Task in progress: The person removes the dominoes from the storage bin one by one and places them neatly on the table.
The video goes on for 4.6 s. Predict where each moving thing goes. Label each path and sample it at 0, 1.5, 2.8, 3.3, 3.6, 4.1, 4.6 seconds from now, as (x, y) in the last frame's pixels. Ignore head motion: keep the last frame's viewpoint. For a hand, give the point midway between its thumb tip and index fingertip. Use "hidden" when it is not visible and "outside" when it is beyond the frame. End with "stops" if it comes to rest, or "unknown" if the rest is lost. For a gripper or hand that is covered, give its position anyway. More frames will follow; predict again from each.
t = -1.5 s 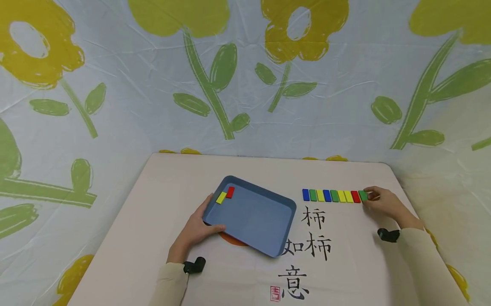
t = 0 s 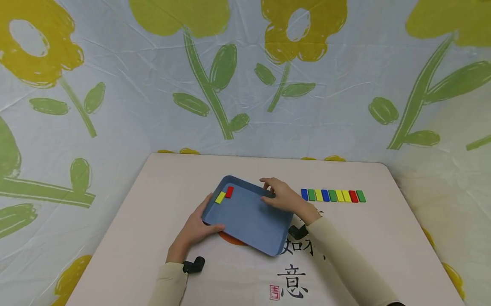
red domino: (229, 192) (229, 191) (241, 188) (272, 183) (300, 181) (332, 184) (357, 189)
right hand: (261, 190) (229, 193) (242, 191) (273, 185) (301, 184) (333, 187) (359, 192)

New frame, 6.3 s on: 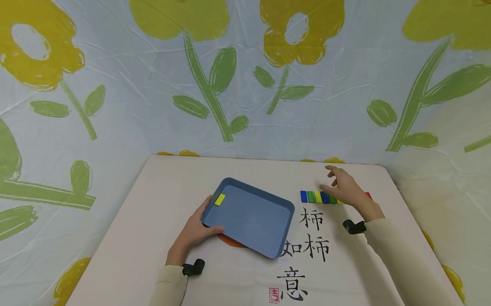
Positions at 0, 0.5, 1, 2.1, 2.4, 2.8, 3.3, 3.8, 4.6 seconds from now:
yellow domino: (220, 200) (220, 200) (220, 200) (222, 198) (224, 198) (224, 199) (233, 197) (243, 194) (291, 186)
right hand: (324, 178) (282, 182) (237, 201) (223, 202) (223, 201) (222, 201) (231, 199) (242, 196) (290, 187)

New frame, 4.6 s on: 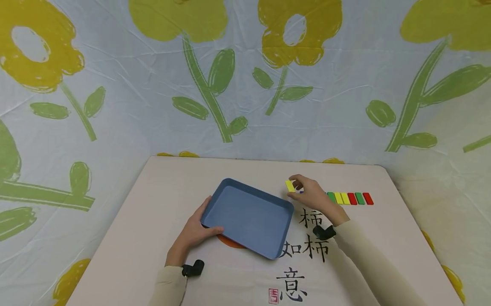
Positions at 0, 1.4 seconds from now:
yellow domino: (290, 186) (377, 196)
right hand: (289, 188) (379, 199)

